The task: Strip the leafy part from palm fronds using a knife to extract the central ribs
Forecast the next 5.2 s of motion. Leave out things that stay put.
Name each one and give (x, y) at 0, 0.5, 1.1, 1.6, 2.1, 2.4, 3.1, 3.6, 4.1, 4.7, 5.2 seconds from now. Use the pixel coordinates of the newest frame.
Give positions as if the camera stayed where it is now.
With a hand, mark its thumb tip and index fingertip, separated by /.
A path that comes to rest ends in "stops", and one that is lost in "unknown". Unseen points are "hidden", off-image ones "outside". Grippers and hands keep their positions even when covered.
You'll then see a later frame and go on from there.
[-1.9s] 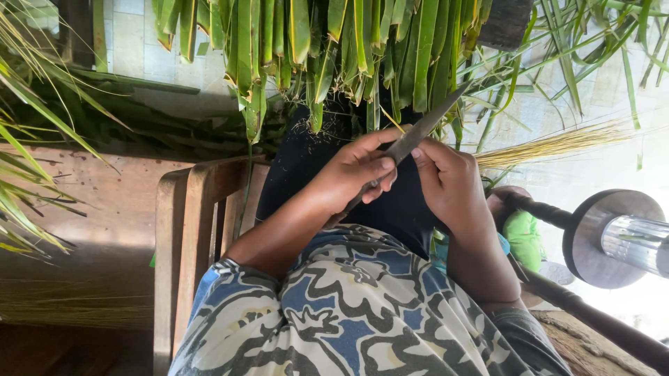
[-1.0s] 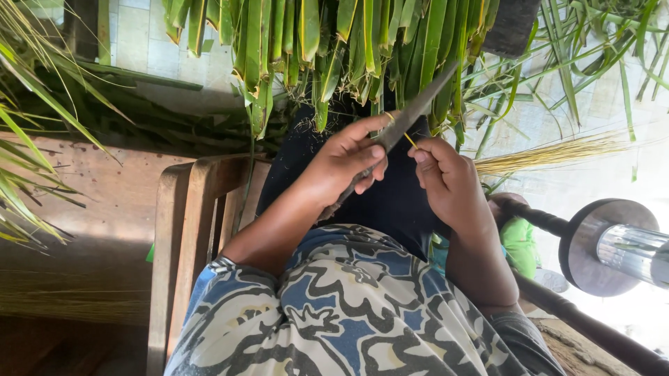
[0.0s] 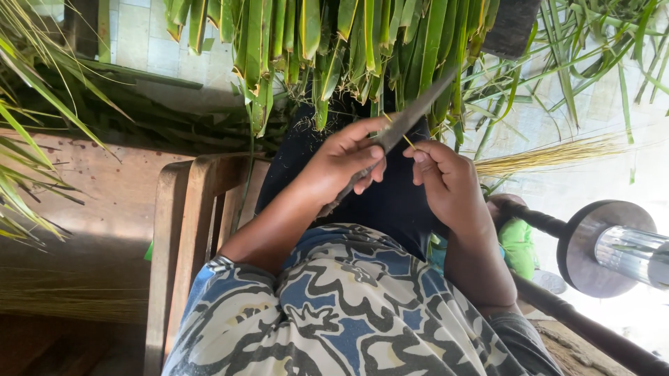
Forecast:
steel knife with dark handle: (387, 141) (389, 146) (365, 121) (398, 158) (369, 123) (389, 151) (362, 124) (381, 152) (392, 163) (376, 143) (371, 133)
thin yellow palm rib: (420, 153) (418, 151) (416, 151) (417, 155) (417, 151) (416, 149) (417, 149) (420, 137) (431, 133) (427, 91) (308, 76)
left hand: (379, 151)/(394, 119) (382, 157)/(397, 118) (362, 134)/(373, 109) (391, 166)/(406, 130) (363, 136)/(373, 110) (383, 159)/(394, 125) (360, 136)/(369, 110) (378, 159)/(387, 140) (391, 172)/(398, 151) (381, 159)/(385, 119) (373, 146)/(381, 111)
right hand: (421, 151)/(407, 151) (420, 150)/(405, 150) (414, 153)/(402, 148) (413, 150)/(408, 152) (413, 147)/(408, 142) (414, 144)/(411, 138) (413, 148)/(413, 137) (427, 131)/(418, 133) (430, 139)/(436, 117) (419, 141)/(423, 128) (408, 153)/(406, 144)

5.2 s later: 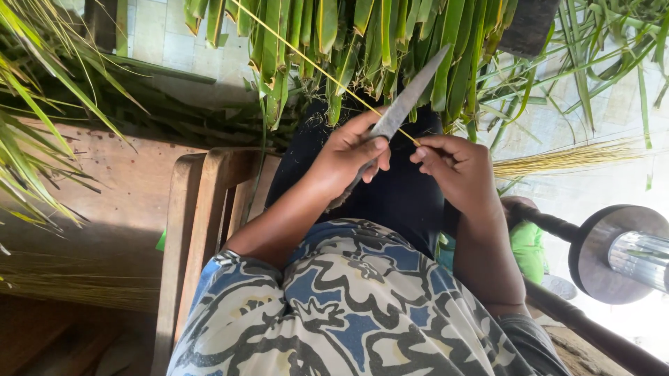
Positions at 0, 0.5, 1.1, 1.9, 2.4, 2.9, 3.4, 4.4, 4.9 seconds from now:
steel knife with dark handle: (384, 129) (409, 160) (348, 100) (392, 133) (355, 106) (385, 123) (302, 77) (397, 141) (364, 116)
thin yellow palm rib: (322, 71) (315, 78) (324, 73) (335, 70) (332, 71) (336, 68) (370, 77) (345, 66) (340, 69)
left hand: (385, 143)/(395, 108) (401, 168)/(419, 136) (344, 117)/(348, 85) (384, 143)/(398, 113) (349, 117)/(358, 84) (379, 132)/(391, 101) (304, 87)/(299, 49) (391, 150)/(405, 112) (361, 128)/(368, 84)
right hand: (420, 150)/(418, 142) (429, 151)/(429, 148) (465, 154)/(461, 147) (424, 142)/(423, 140) (436, 143)/(432, 146) (441, 141)/(439, 139) (485, 138)/(480, 132) (437, 141)/(429, 133) (451, 148)/(442, 141)

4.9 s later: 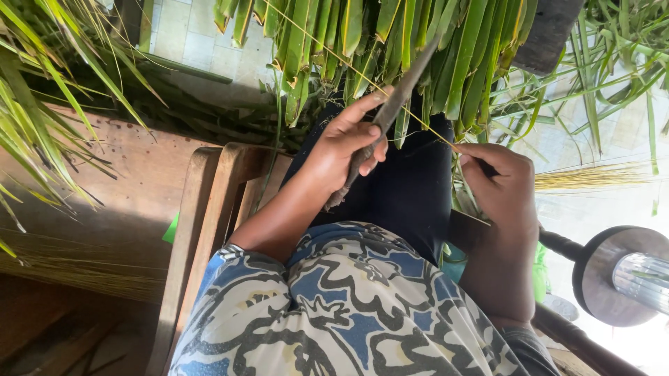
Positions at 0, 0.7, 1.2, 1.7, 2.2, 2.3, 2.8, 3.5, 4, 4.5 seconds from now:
steel knife with dark handle: (382, 121) (300, 79) (326, 89) (378, 120) (408, 141) (403, 138) (424, 145) (368, 111) (358, 102) (410, 145)
thin yellow palm rib: (361, 75) (430, 101) (526, 193) (510, 54) (478, 100) (469, 101) (439, 136) (458, 128) (486, 126) (525, 166)
left hand: (378, 132)/(388, 91) (300, 86)/(289, 48) (327, 100)/(320, 62) (380, 134)/(380, 98) (408, 151)/(413, 133) (403, 147)/(409, 135) (421, 156)/(434, 120) (364, 124)/(371, 80) (353, 119)/(352, 87) (404, 152)/(410, 125)
right hand: (464, 158)/(455, 151) (531, 158)/(521, 150) (617, 159)/(625, 147) (565, 143)/(570, 148) (497, 147)/(508, 157) (492, 145)/(503, 155) (455, 152)/(469, 158) (495, 154)/(510, 154) (520, 139)/(533, 142) (457, 142)/(458, 140)

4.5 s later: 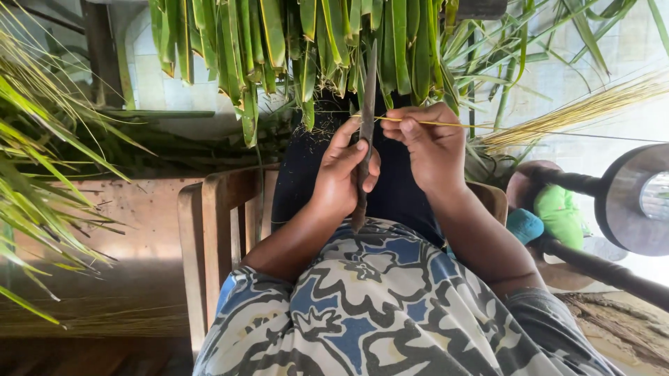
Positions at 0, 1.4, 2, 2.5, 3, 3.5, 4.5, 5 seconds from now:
steel knife with dark handle: (366, 136) (415, 139) (416, 147) (416, 144) (425, 132) (415, 135) (413, 137) (410, 138)
thin yellow palm rib: (481, 126) (546, 122) hidden hidden hidden hidden hidden hidden
narrow green leaf strip: hidden (459, 123) (459, 123) (459, 123) (459, 123) (450, 113) hidden hidden
left hand: (362, 144)/(360, 116) (410, 145)/(415, 128) (416, 152)/(417, 139) (417, 149)/(414, 136) (424, 139)/(426, 122) (415, 138)/(414, 127) (413, 143)/(413, 130) (411, 144)/(417, 124)
right hand: (407, 121)/(408, 118) (552, 118)/(549, 118) (520, 135)/(519, 139) (505, 152)/(510, 146) (479, 142)/(479, 146) (481, 136)/(484, 120) (418, 188)/(416, 196) (426, 202)/(432, 203)

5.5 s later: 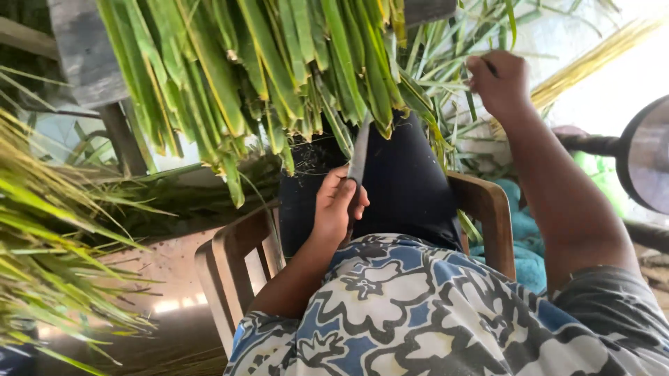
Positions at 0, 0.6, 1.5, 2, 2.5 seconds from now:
steel knife with dark handle: (354, 180) (311, 205) (320, 203) (337, 207) (348, 221)
long green palm leaflet: (392, 26) outside (343, 6) (221, 117) (136, 154)
left hand: (352, 182)/(358, 172) (310, 208)/(317, 200) (319, 212)/(318, 182) (332, 214)/(335, 179) (336, 235)/(356, 204)
right hand: (469, 59)/(467, 74) outside/(379, 10) (390, 104)/(377, 102) (353, 186)/(346, 195) (365, 200)/(353, 213)

